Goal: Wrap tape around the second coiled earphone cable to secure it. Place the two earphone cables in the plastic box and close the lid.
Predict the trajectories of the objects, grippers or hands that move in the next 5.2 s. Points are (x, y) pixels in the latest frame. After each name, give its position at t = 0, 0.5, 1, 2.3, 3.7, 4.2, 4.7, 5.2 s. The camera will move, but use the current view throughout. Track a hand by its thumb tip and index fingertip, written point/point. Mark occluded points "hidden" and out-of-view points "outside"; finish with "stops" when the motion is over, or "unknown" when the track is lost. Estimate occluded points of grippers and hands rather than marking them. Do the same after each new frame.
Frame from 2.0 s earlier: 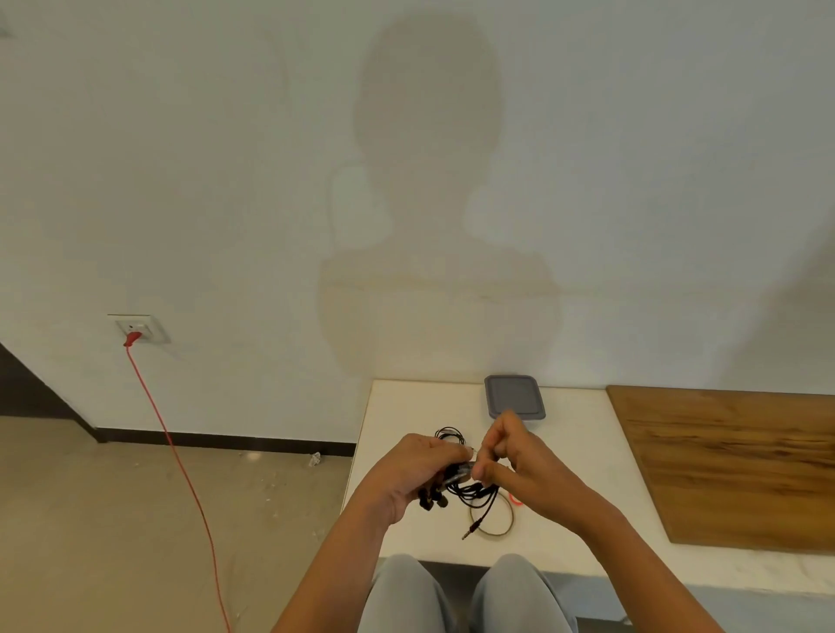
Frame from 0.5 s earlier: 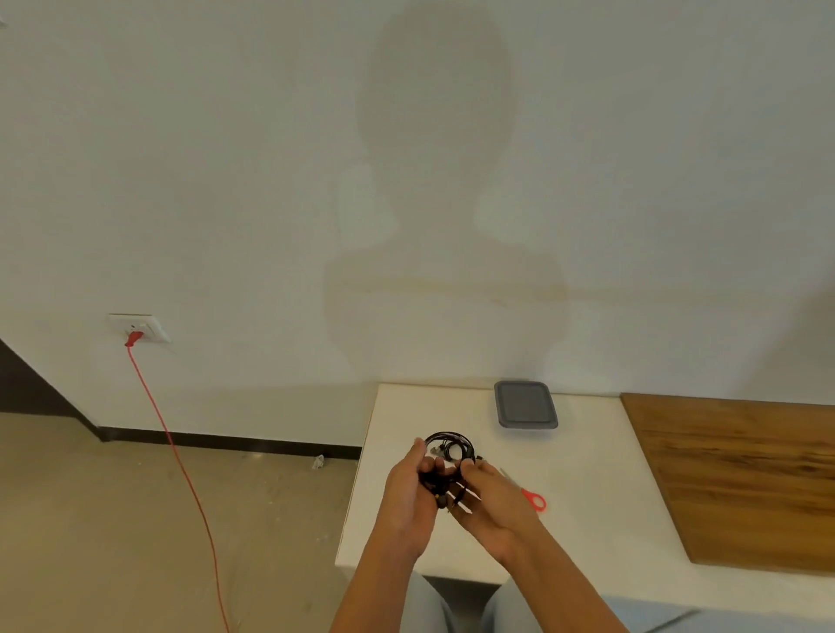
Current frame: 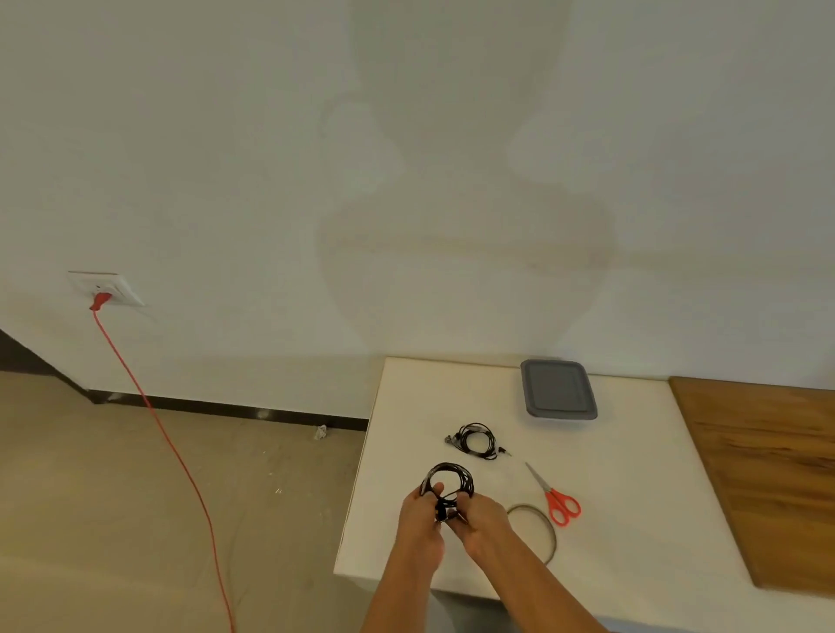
clear plastic box: (557, 399) (557, 399) (557, 399) (557, 399) (519, 522) (505, 506) stops
gray square lid: (558, 389) (558, 389) (558, 389) (558, 389) (520, 514) (602, 518) (594, 526) (594, 526)
left hand: (434, 502)/(444, 491) (435, 503)/(415, 505) (406, 513)/(412, 517) (492, 497)/(496, 498) (472, 536)/(477, 539) (454, 527)/(461, 533) stops
right hand: (456, 507)/(449, 502) (449, 502)/(463, 502) (473, 499)/(474, 490) (550, 424)/(572, 391) (498, 536)/(504, 494) (657, 554)/(646, 547) (503, 426)/(507, 414) (494, 439)/(496, 437)

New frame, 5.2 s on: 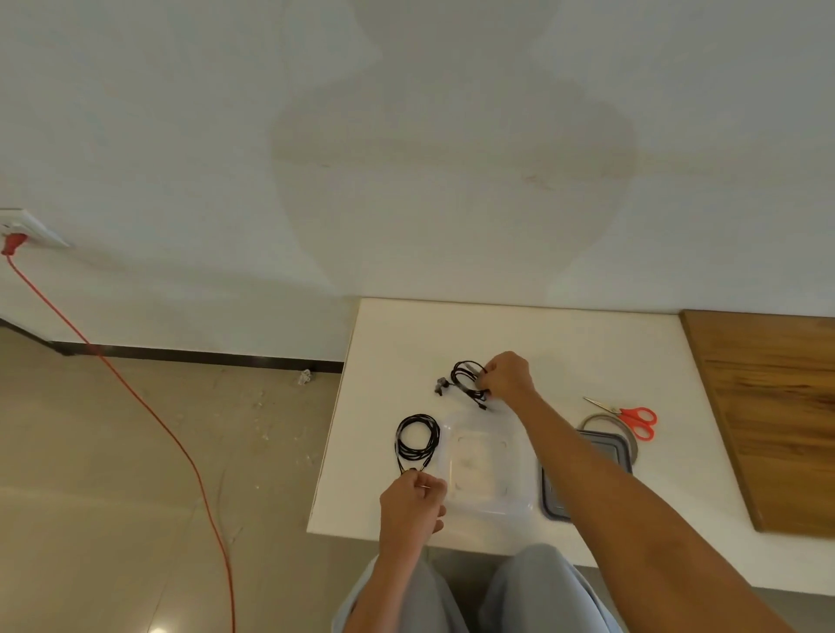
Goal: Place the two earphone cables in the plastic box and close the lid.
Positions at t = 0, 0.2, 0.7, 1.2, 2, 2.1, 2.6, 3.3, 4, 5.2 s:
black coiled earphones: (417, 440) (417, 440) (417, 440) (417, 440) (417, 440) (417, 440) (417, 440) (480, 398) (491, 444) (488, 455)
black coiled earphones: (466, 381) (490, 383) (481, 470) (478, 479) (474, 458) (475, 457) (476, 461) (476, 461) hidden hidden
left hand: (436, 482)/(436, 489) (441, 485)/(438, 491) (450, 487)/(445, 494) (440, 479)/(436, 486) (447, 490)/(440, 488) (448, 489)/(440, 489) (409, 432)/(389, 435) (473, 383)/(474, 381) (482, 451)/(467, 440) (442, 488)/(439, 470)
right hand: (481, 386)/(484, 384) (503, 396)/(507, 391) (511, 463)/(503, 471) (483, 467)/(481, 442) (485, 444)/(487, 439) (483, 447)/(487, 442) (474, 422)/(468, 411) (507, 366)/(453, 376) (502, 451)/(503, 463) (582, 507)/(634, 499)

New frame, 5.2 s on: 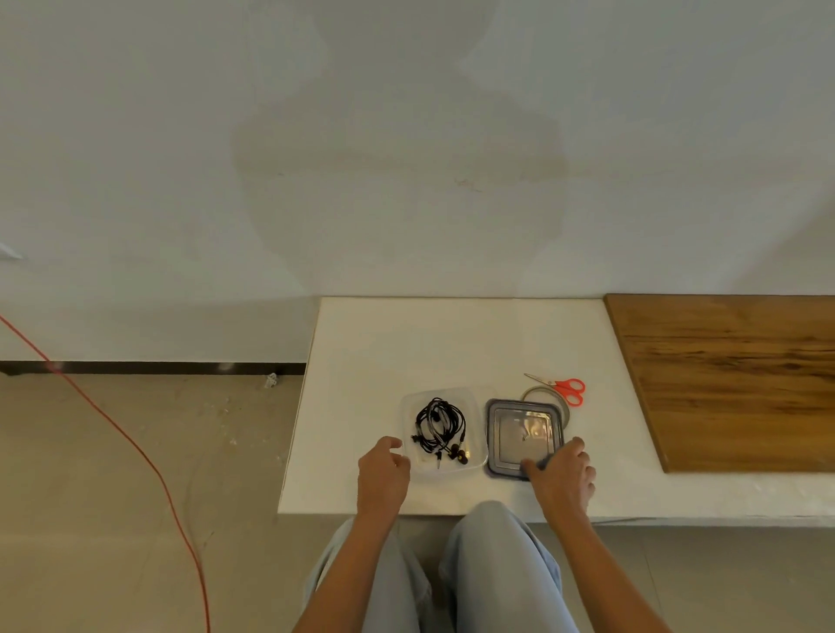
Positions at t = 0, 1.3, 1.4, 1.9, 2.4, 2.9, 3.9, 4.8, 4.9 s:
clear plastic box: (442, 432) (442, 432) (442, 432) (442, 432) (442, 424) (442, 417) (457, 363) (467, 330) (467, 330)
gray square lid: (526, 440) (457, 413) (456, 415) (445, 421) (445, 421) (444, 417) (456, 356) (467, 320) (467, 320)
left hand: (401, 459)/(398, 445) (410, 448)/(408, 439) (407, 440)/(408, 437) (408, 433)/(401, 431) (398, 394)/(413, 410) (395, 385)/(410, 413) (429, 382)/(423, 368) (459, 410)/(461, 406) (459, 424)/(464, 422)
right hand: (523, 466)/(566, 454) (428, 479)/(445, 421) (423, 485)/(441, 425) (456, 419)/(467, 406) (485, 390)/(472, 410) (484, 378)/(473, 416) (489, 377)/(491, 371) (555, 420)/(569, 412) (555, 422)/(567, 413)

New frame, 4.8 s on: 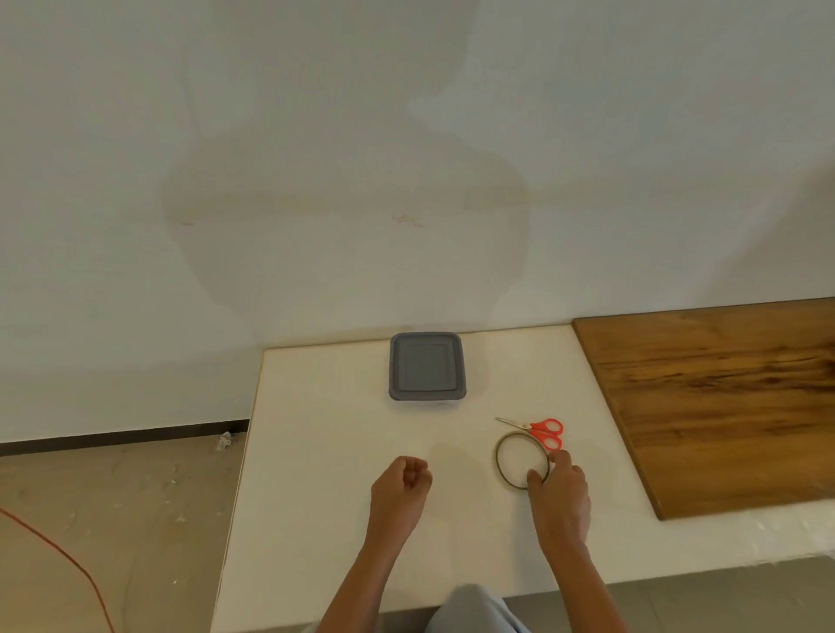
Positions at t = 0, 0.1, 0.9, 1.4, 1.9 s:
thin tape roll: (523, 461) (519, 461) (499, 373) stops
red-handled scissors: (536, 431) (536, 431) (536, 431) (539, 433) (552, 375)
left hand: (424, 475)/(426, 470) (426, 492)/(431, 488) (420, 497)/(424, 504) (430, 500)/(434, 504) (426, 498)/(432, 498)
right hand: (534, 472)/(549, 460) (535, 474)/(547, 461) (522, 430)/(539, 394) (543, 440)/(551, 443) (545, 377)/(557, 390)

